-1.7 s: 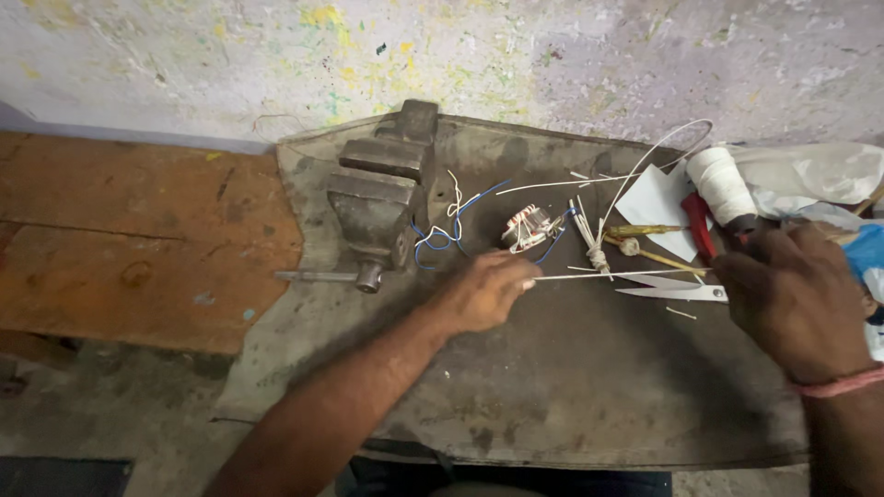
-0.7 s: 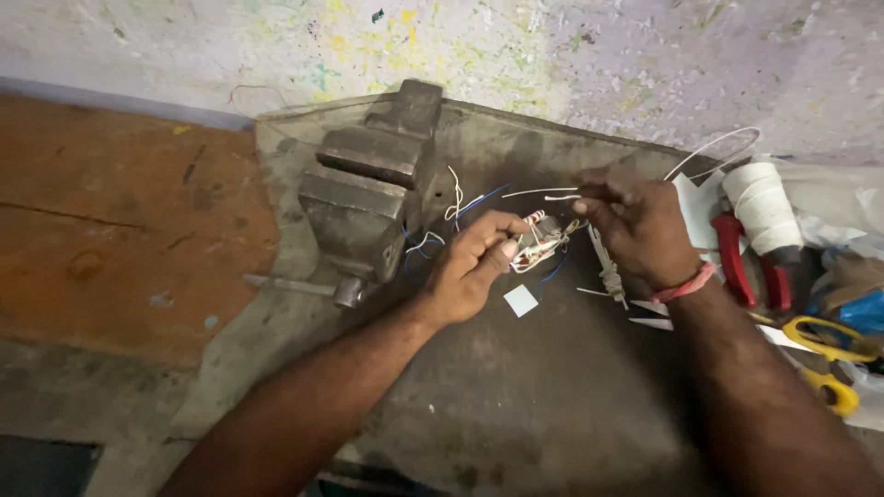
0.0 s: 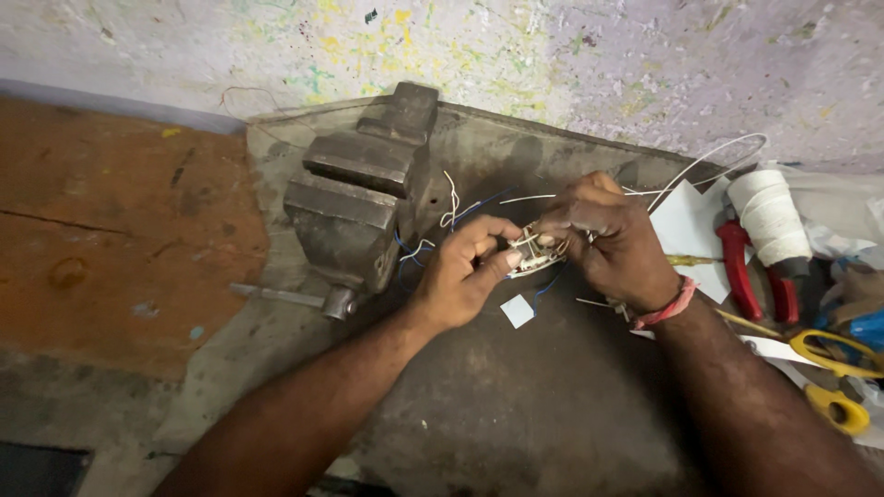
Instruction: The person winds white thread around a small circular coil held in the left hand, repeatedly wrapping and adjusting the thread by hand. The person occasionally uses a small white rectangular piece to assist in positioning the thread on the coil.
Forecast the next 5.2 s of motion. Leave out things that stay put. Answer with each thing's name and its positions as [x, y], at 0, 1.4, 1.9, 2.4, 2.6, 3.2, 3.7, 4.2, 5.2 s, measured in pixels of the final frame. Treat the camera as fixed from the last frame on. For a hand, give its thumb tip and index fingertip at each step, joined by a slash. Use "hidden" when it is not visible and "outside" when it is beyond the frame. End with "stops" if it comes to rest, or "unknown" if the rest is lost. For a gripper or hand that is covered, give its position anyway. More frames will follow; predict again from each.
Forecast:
length of white thread: [526, 239] [548, 234] [542, 237] [536, 242] [537, 243] [553, 227] [553, 344] [556, 235] [547, 239]
left hand: [515, 257]/[518, 236] [516, 258]/[512, 232] [513, 263]/[519, 232] [511, 264]/[517, 234] [513, 264]/[519, 236] [507, 263]/[517, 234] [498, 263]/[516, 253] [505, 273]/[516, 251] [538, 245]/[548, 229]
right hand: [547, 237]/[542, 229] [567, 233]/[564, 223] [569, 237]/[558, 230] [564, 244]/[550, 234] [561, 246]/[548, 236] [572, 229]/[577, 227] [653, 376]/[643, 378] [649, 120]/[659, 125] [591, 258]/[569, 241]

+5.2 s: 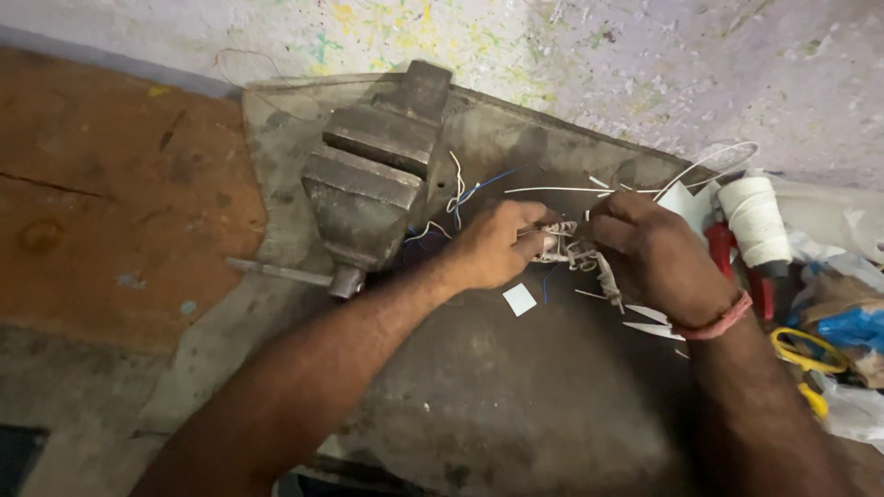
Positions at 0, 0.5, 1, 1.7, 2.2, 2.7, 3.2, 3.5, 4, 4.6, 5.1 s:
right hand: [601, 252]/[582, 235] [594, 245]/[586, 231] [596, 257]/[581, 234] [590, 245]/[586, 233] [600, 251]/[588, 236] [586, 251]/[581, 238] [586, 255]/[574, 243] [586, 257]/[569, 243] [584, 256]/[568, 241] [582, 259]/[563, 237] [589, 263]/[561, 233]

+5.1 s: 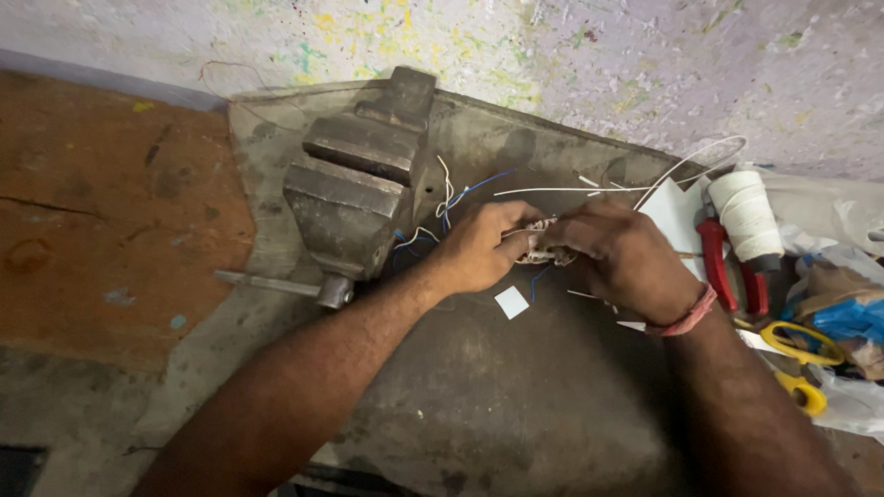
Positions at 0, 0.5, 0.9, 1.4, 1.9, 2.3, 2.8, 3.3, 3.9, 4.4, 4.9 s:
length of white thread: [529, 231] [531, 231] [560, 236] [545, 232] [556, 238] [538, 253] [533, 256] [532, 260] [539, 303] [542, 292] hidden
left hand: [534, 238]/[543, 225] [532, 237]/[541, 223] [531, 236]/[540, 226] [531, 235]/[539, 225] [530, 230]/[539, 221] [533, 232]/[540, 221] [532, 232]/[541, 221] [534, 234]/[542, 225] [532, 234]/[540, 222] [534, 232]/[540, 201] [634, 219]/[669, 175]
right hand: [576, 265]/[546, 236] [561, 252]/[554, 236] [584, 247]/[562, 225] [575, 249]/[553, 237] [574, 230]/[570, 216] [569, 280]/[580, 278] [545, 257]/[566, 265] [535, 265]/[561, 273] [595, 326]/[590, 320] [563, 238]/[549, 214] [568, 238]/[553, 213]

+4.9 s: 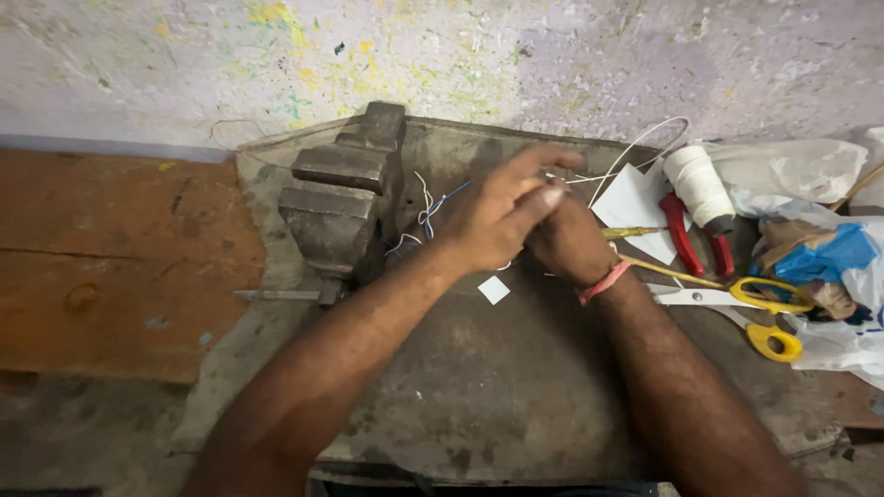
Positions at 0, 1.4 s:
left hand: [555, 191]/[576, 153] [505, 222]/[507, 200]

